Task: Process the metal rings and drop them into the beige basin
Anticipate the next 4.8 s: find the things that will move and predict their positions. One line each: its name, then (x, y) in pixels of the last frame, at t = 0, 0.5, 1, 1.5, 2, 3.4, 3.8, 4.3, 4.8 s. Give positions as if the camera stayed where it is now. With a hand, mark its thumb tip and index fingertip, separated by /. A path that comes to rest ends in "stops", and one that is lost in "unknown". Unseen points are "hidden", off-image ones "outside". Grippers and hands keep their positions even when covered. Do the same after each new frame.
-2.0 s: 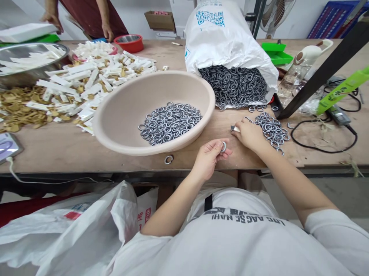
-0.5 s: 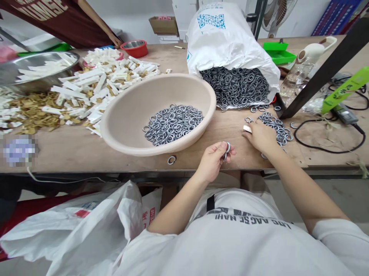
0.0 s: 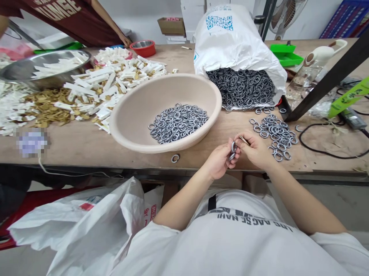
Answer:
small knife with white handle: (244, 140) (242, 136) (232, 149) (258, 122) (251, 119) (244, 139) (239, 145) (259, 125) (257, 119)
small bunch of metal rings: (232, 151) (229, 148) (229, 147) (229, 151) (222, 148) (235, 148) (234, 146) (245, 156) (229, 142)
left hand: (234, 137)/(237, 151) (230, 135)/(230, 150) (228, 135)/(227, 150) (232, 140)/(230, 152) (222, 135)/(224, 139) (235, 136)/(234, 149) (235, 135)/(234, 149) (246, 147)/(242, 159) (233, 136)/(233, 134)
right hand: (235, 140)/(233, 144) (234, 140)/(234, 144) (228, 153)/(234, 152) (249, 124)/(254, 122) (247, 121)/(252, 118) (233, 140)/(232, 136) (240, 147)/(240, 151) (255, 125)/(256, 133) (250, 124)/(253, 123)

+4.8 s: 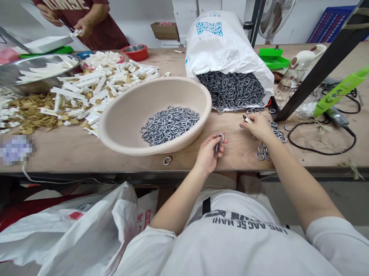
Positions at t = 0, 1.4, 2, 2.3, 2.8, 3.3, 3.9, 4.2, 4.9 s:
small knife with white handle: (247, 120) (231, 139) (245, 134) (263, 135) (266, 137) (246, 144) (227, 145) (228, 146) (250, 112)
small bunch of metal rings: (219, 143) (227, 152) hidden hidden hidden hidden hidden hidden hidden
silver metal ring: hidden hidden (244, 141) (245, 140) (242, 144) (233, 142) (223, 142) (225, 143) hidden
left hand: (223, 136)/(224, 135) (227, 140)/(226, 155) (194, 118)/(185, 103) (243, 143)/(242, 139) (241, 146)/(242, 143) (233, 138)/(232, 146) (221, 132)/(221, 148) (226, 136)/(225, 152) (159, 156)/(161, 148)
right hand: (241, 124)/(244, 124) (231, 140)/(232, 147) (244, 136)/(243, 133) (261, 129)/(249, 132) (256, 133)/(252, 142) (233, 144)/(235, 147) (229, 148)/(231, 155) (229, 147)/(232, 155) (245, 115)/(255, 112)

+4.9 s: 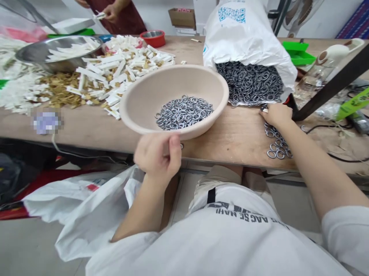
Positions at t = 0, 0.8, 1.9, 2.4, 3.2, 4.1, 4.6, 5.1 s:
small knife with white handle: (264, 110) (290, 145) (272, 109) (261, 128) (267, 142) (251, 147) (262, 125) (247, 127)
handful of metal rings: hidden hidden hidden (241, 127) (250, 138) (249, 138) (250, 155) (235, 142)
left hand: (176, 141)/(178, 133) (245, 155)/(240, 132) (253, 125)/(250, 115) (244, 130)/(245, 127) (251, 134)/(249, 145) (250, 129)/(247, 146) (250, 146)/(246, 158) (237, 130)/(238, 138)
right hand: (259, 112)/(269, 110) (282, 146)/(287, 140) (270, 109)/(272, 111) (256, 124)/(251, 127) (250, 144)/(253, 137) (253, 148)/(251, 155) (260, 125)/(259, 133) (240, 130)/(241, 132)

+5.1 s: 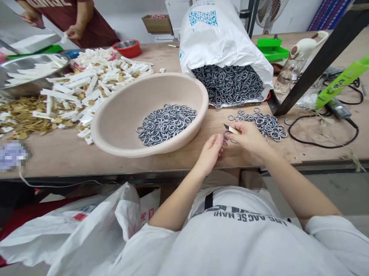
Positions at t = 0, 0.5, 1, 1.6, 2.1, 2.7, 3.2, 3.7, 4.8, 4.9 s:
small knife with white handle: (232, 130) (234, 135) (233, 147) (236, 138) (242, 145) (229, 151) (238, 126) (237, 143) (242, 131) (249, 129)
handful of metal rings: (222, 147) (229, 149) (229, 151) (215, 146) (227, 146) (226, 151) (222, 152) (226, 154) (227, 161) (223, 156)
left hand: (221, 135)/(225, 142) (232, 140)/(229, 152) (232, 140)/(228, 154) (219, 141)/(221, 138) (229, 140)/(228, 150) (229, 141)/(225, 153) (225, 143)/(228, 142) (228, 139)/(229, 153) (230, 146)/(227, 165) (227, 144)/(228, 159)
right hand: (225, 134)/(227, 135) (232, 139)/(231, 140) (232, 151)/(240, 159) (235, 139)/(237, 138) (229, 146)/(234, 144) (228, 153)/(235, 160) (237, 129)/(240, 128) (229, 142)/(228, 145) (241, 133)/(244, 141) (241, 133)/(247, 134)

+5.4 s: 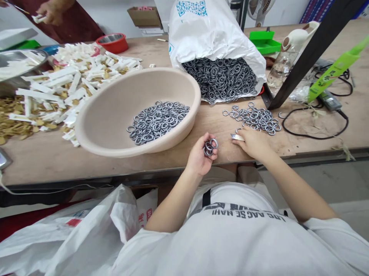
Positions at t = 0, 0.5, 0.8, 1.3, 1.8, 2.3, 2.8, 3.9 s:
small knife with white handle: (237, 137) (235, 144) (226, 147) (243, 130) (235, 133) (224, 146) (236, 134) (236, 120)
handful of metal rings: (210, 147) (226, 153) (221, 150) (217, 152) (214, 148) (191, 148) (212, 148) (229, 151)
silver metal ring: (238, 132) (227, 142) (221, 143) (219, 145) hidden hidden hidden hidden
silver metal ring: hidden hidden hidden hidden hidden hidden (220, 136) (231, 149)
left hand: (211, 134)/(213, 138) (224, 138)/(226, 149) (221, 136)/(221, 149) (221, 140)/(217, 154) (216, 135)/(211, 139) (191, 131)/(191, 136) (211, 133)/(213, 139) (226, 138)/(224, 151)
right hand: (235, 139)/(238, 138) (225, 143)/(227, 140) (226, 149)/(230, 153) (237, 132)/(242, 131) (229, 134)/(230, 136) (218, 150)/(220, 146) (224, 136)/(224, 140) (231, 122)/(235, 132)

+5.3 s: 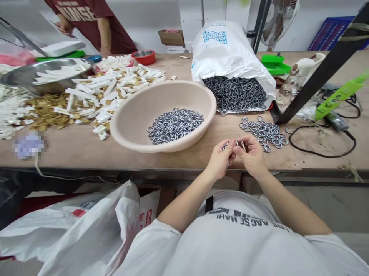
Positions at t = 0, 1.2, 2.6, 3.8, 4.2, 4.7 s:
small knife with white handle: (243, 146) (243, 122) (238, 139) (244, 142) (243, 139) (247, 133)
handful of metal rings: (225, 146) (217, 153) (231, 158) (229, 155) (230, 155) (232, 157)
left hand: (236, 140)/(235, 148) (222, 141)/(218, 148) (236, 146)/(233, 157) (236, 143)/(234, 150) (235, 143)/(234, 155) (236, 147)/(236, 156)
right hand: (233, 146)/(236, 143) (242, 124)/(245, 123) (239, 138)/(242, 148) (236, 147)/(235, 141) (240, 142)/(242, 150) (247, 134)/(248, 143)

